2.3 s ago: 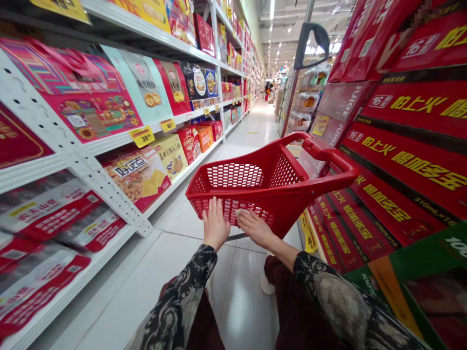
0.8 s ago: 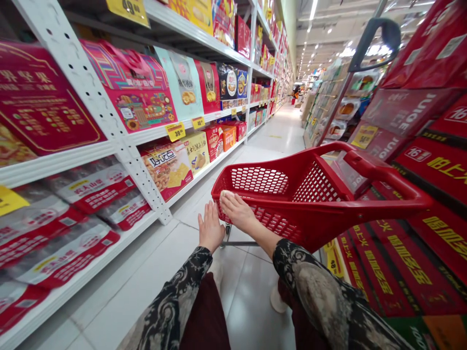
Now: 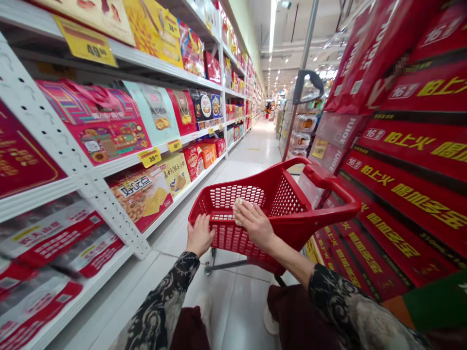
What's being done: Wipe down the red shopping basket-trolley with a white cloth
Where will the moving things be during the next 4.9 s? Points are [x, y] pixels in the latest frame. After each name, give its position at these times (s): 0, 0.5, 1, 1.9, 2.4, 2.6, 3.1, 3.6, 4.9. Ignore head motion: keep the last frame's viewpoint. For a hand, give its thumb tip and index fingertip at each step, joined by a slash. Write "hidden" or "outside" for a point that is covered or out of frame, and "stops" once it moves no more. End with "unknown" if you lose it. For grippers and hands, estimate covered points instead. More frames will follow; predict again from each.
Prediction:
red shopping basket-trolley: [261, 212] [260, 219] [265, 216] [264, 203] [263, 200] [261, 201] [259, 200] [257, 202] [260, 197]
white cloth: [239, 207] [316, 193] [313, 201] [281, 200] [267, 207] [257, 211] [241, 220] [245, 224] [253, 235]
left hand: [212, 227]/[209, 215] [219, 238]/[213, 223] [233, 251]/[233, 227] [238, 249]/[235, 225] [238, 255]/[233, 229] [237, 255]/[234, 229] [217, 252]/[217, 237] [221, 252]/[224, 247] [234, 259]/[234, 234]
right hand: [241, 221]/[232, 213] [316, 200]/[307, 191] [312, 203]/[305, 199] [281, 202]/[280, 203] [267, 208]/[267, 211] [257, 216]/[255, 216] [243, 221]/[241, 220] [247, 230]/[242, 221] [256, 240]/[250, 237]

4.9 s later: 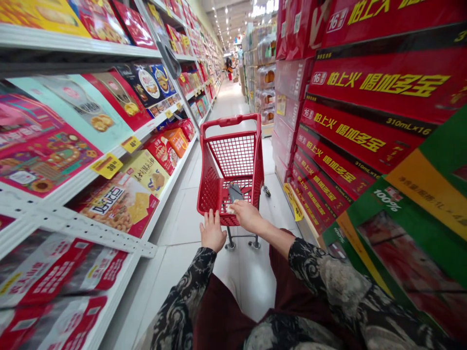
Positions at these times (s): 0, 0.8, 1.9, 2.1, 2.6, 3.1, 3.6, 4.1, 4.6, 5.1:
red shopping basket-trolley: [231, 173] [228, 172] [225, 175] [225, 175] [225, 175] [224, 174] [225, 174] [225, 173] [224, 176] [224, 181]
white cloth: [232, 207] [243, 202] [234, 206] [243, 200] [237, 205] [228, 211] [232, 209] [243, 204] [240, 205] [229, 211]
left hand: [222, 231]/[217, 211] [230, 231]/[230, 212] [215, 226]/[215, 212] [219, 224]/[214, 209] [221, 231]/[217, 212] [223, 234]/[218, 215] [227, 233]/[223, 214] [233, 233]/[230, 214] [223, 235]/[215, 216] [220, 238]/[207, 221]
right hand: [236, 210]/[230, 210] [246, 206]/[240, 201] [237, 210]/[232, 204] [246, 206]/[241, 199] [243, 214]/[236, 204] [234, 221]/[226, 213] [238, 220]/[230, 211] [246, 213]/[239, 205] [245, 217]/[238, 205] [235, 222]/[227, 211]

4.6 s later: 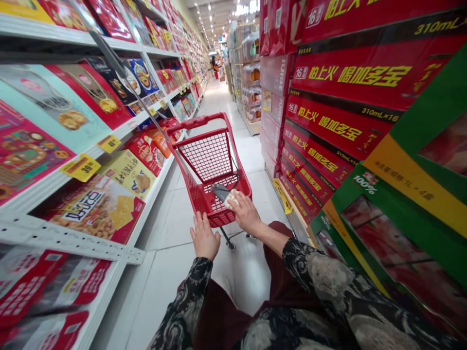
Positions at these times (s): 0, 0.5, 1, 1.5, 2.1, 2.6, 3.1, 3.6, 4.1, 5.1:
white cloth: [231, 200] [220, 207] [193, 214] [203, 213] [202, 220] [204, 222] [219, 217] [228, 216] [238, 210] [233, 218]
left hand: [214, 231]/[205, 213] [211, 236]/[197, 219] [208, 238]/[194, 220] [213, 239]/[201, 221] [202, 224]/[209, 220] [207, 238]/[201, 230] [218, 240]/[210, 221] [222, 241]/[218, 221] [231, 237]/[230, 214] [227, 240]/[224, 219]
right hand: [236, 212]/[228, 201] [226, 218]/[217, 207] [194, 218]/[190, 214] [209, 216]/[200, 212] [216, 232]/[201, 223] [214, 233]/[205, 232] [227, 224]/[216, 220] [236, 222]/[226, 217] [246, 217]/[237, 211] [243, 223]/[233, 217]

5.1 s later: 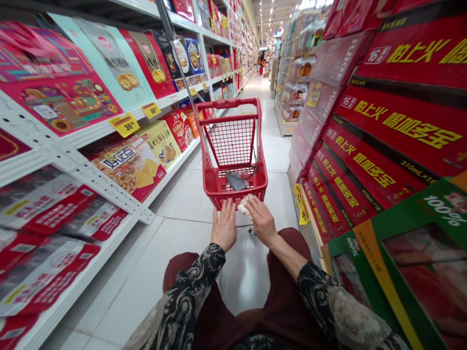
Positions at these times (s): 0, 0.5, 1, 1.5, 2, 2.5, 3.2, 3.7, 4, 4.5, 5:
red shopping basket-trolley: [233, 156] [231, 158] [232, 157] [231, 157] [231, 159] [235, 161] [216, 163] [205, 170] [202, 171] [201, 173] [205, 175]
white cloth: [244, 205] [232, 208] [220, 205] [217, 210] [232, 193] [267, 186] [256, 195] [251, 192] [255, 186] [245, 184] [276, 175]
left hand: [232, 226]/[234, 204] [219, 230]/[220, 208] [211, 225]/[206, 204] [208, 225]/[204, 203] [215, 205]/[216, 189] [241, 210]/[241, 194] [237, 199]/[240, 179] [234, 198]/[236, 178] [230, 199]/[229, 177] [237, 199]/[234, 178] [240, 201]/[240, 180]
right hand: [253, 214]/[245, 204] [235, 219]/[228, 213] [223, 218]/[217, 213] [220, 220]/[213, 214] [239, 197]/[231, 190] [276, 188]/[266, 178] [268, 198]/[256, 187] [264, 197]/[253, 185] [267, 191]/[259, 175] [245, 194]/[247, 179] [279, 181]/[273, 170]

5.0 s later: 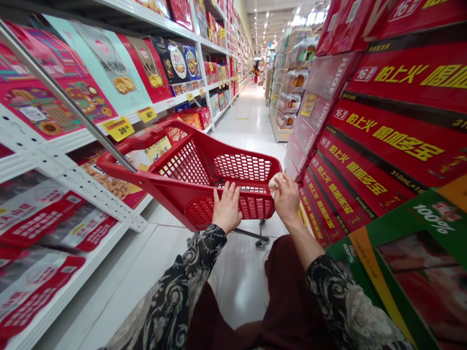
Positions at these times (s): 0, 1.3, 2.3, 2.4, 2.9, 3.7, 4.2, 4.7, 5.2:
red shopping basket-trolley: [204, 183] [204, 180] [212, 180] [215, 181] [220, 179] [215, 179] stops
white cloth: [275, 183] [260, 192] [213, 182] [222, 184] [196, 179] [179, 174] [209, 181] [239, 188] [237, 188]
left hand: [240, 209]/[240, 187] [262, 193]/[260, 190] [212, 193]/[213, 181] [219, 194]/[221, 182] [192, 189]/[194, 177] [179, 185]/[179, 172] [207, 190]/[209, 179] [235, 198]/[240, 186] [233, 199]/[237, 186]
right hand: [278, 189]/[272, 178] [263, 191]/[268, 175] [265, 192]/[260, 192] [258, 193]/[256, 188] [253, 198]/[250, 187] [250, 201]/[247, 188] [253, 202]/[249, 188] [253, 204]/[250, 187] [251, 200]/[252, 182]

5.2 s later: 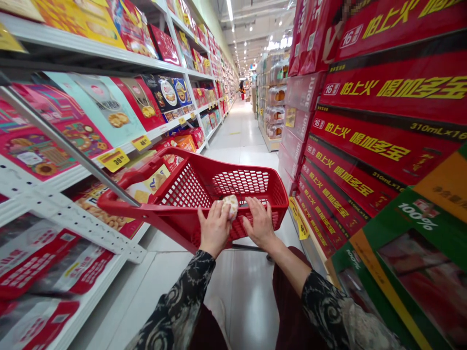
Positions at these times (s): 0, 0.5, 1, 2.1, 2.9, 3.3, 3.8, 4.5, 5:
white cloth: [231, 206] [226, 207] [265, 206] [262, 203] [273, 201] [242, 208] [252, 205] [249, 205] [261, 200]
left hand: [228, 217]/[230, 204] [223, 223]/[221, 203] [226, 222]/[222, 205] [231, 225]/[227, 205] [234, 224]/[230, 204] [233, 226]/[230, 205] [236, 226]/[233, 205] [220, 221]/[216, 204] [222, 222]/[219, 203]
right hand: [246, 216]/[245, 198] [225, 216]/[221, 206] [270, 210]/[267, 200] [268, 208]/[263, 198] [279, 204]/[272, 194] [243, 211]/[238, 203] [256, 207]/[252, 198] [254, 206]/[250, 199] [265, 202]/[263, 193]

